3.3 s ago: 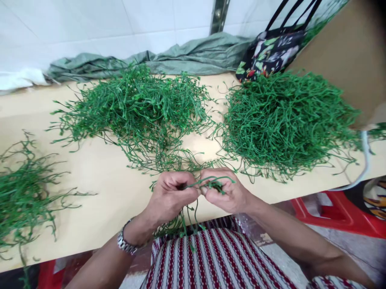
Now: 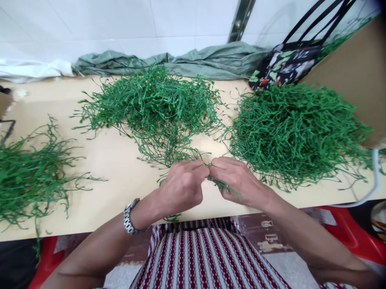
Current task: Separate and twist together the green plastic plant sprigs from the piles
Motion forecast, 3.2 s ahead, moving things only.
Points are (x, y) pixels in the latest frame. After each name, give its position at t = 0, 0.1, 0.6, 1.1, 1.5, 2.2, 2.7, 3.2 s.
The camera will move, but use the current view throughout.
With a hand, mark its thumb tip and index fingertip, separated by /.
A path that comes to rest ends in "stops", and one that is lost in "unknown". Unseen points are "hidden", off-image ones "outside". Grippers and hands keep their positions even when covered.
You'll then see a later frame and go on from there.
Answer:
bunch of long green plastic sprigs: (187, 194) (185, 195) (187, 190) (187, 186) (187, 193) (179, 188) (183, 191) (183, 193)
small bundle of green plastic sprigs: (222, 185) (222, 179) (216, 173) (216, 181) (221, 188) (220, 178) (219, 170) (217, 175)
left hand: (199, 176)/(203, 187) (200, 173)/(202, 182) (206, 165)/(203, 164) (209, 175)/(200, 175) (205, 184)/(194, 184) (198, 161)/(198, 163) (202, 168)/(200, 166) (204, 175)/(200, 174)
right hand: (219, 179)/(215, 185) (221, 176)/(216, 180) (199, 176)/(198, 170) (213, 172)/(210, 177) (218, 181)/(217, 191) (221, 159)/(221, 166) (201, 172)/(202, 177) (204, 174)/(204, 179)

